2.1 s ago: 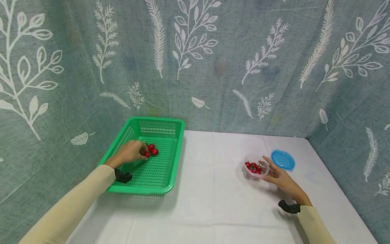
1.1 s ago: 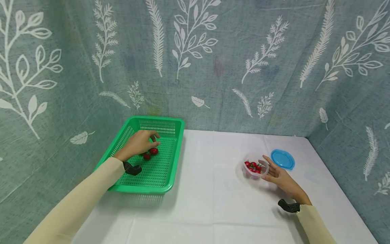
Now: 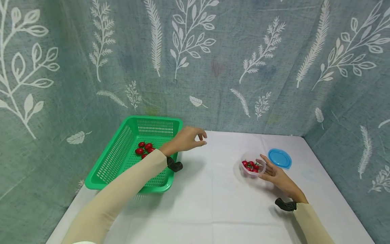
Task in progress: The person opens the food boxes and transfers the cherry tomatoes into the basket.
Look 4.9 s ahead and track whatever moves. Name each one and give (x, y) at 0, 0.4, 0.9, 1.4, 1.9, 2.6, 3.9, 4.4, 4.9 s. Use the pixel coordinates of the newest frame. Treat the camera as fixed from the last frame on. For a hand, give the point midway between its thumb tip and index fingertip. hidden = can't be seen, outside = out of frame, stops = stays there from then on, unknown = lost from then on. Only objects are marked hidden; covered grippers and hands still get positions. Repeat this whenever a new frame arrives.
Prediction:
left hand: (200, 142) (212, 148) (228, 154) (238, 161) (241, 166) (243, 169) (245, 169) (248, 170) (249, 169)

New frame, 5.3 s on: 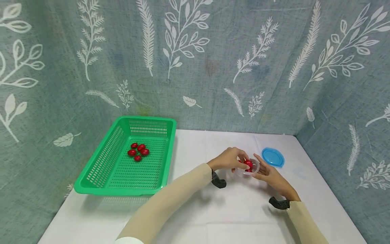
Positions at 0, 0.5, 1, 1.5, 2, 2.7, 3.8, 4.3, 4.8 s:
red cherry tomato: (248, 164) (244, 159) (236, 155) (222, 151) (206, 144) (183, 142) (150, 147) (147, 152) (147, 157)
left hand: (241, 165) (237, 160) (230, 157) (216, 153) (200, 146) (177, 144) (145, 149) (141, 154) (139, 155)

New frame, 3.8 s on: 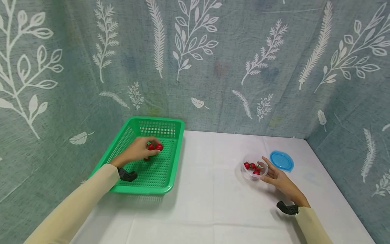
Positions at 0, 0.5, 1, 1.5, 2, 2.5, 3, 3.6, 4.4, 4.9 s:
red cherry tomato: (158, 147) (155, 152) (155, 157) stops
left hand: (154, 149) (150, 153) (148, 154) (159, 143) (181, 140) (203, 143) (222, 149) (240, 160) (241, 168) (246, 170)

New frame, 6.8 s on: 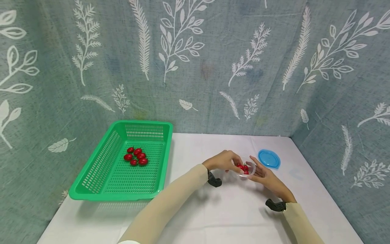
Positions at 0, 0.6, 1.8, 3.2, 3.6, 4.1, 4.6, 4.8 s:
red cherry tomato: (240, 166) (234, 159) (197, 146) (151, 156) (142, 160) (133, 163) (126, 168) (127, 167)
left hand: (235, 170) (228, 162) (192, 149) (146, 159) (138, 162) (129, 165) (122, 168) (122, 167)

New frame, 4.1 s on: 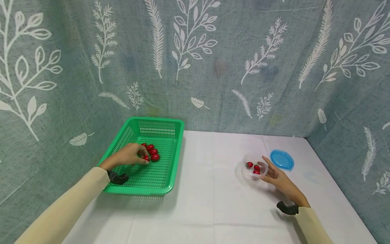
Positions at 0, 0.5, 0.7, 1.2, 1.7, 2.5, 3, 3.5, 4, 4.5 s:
red cherry tomato: (146, 159) (139, 163) stops
left hand: (142, 160) (135, 163) (136, 161) (148, 151) (166, 144) (197, 145) (215, 152) (229, 160) (240, 164) (244, 166)

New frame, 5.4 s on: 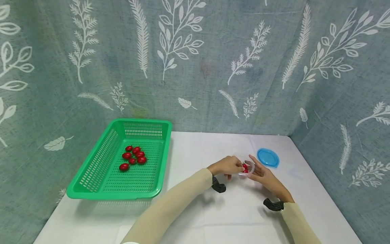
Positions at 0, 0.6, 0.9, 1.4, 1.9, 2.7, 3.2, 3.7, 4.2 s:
red cherry tomato: (245, 171) (247, 170) (247, 170) (248, 169) (247, 167) (239, 156) (227, 150) (212, 146) (194, 142)
left hand: (236, 170) (238, 170) (238, 169) (238, 169) (240, 169) (233, 157) (221, 153) (205, 149) (188, 145)

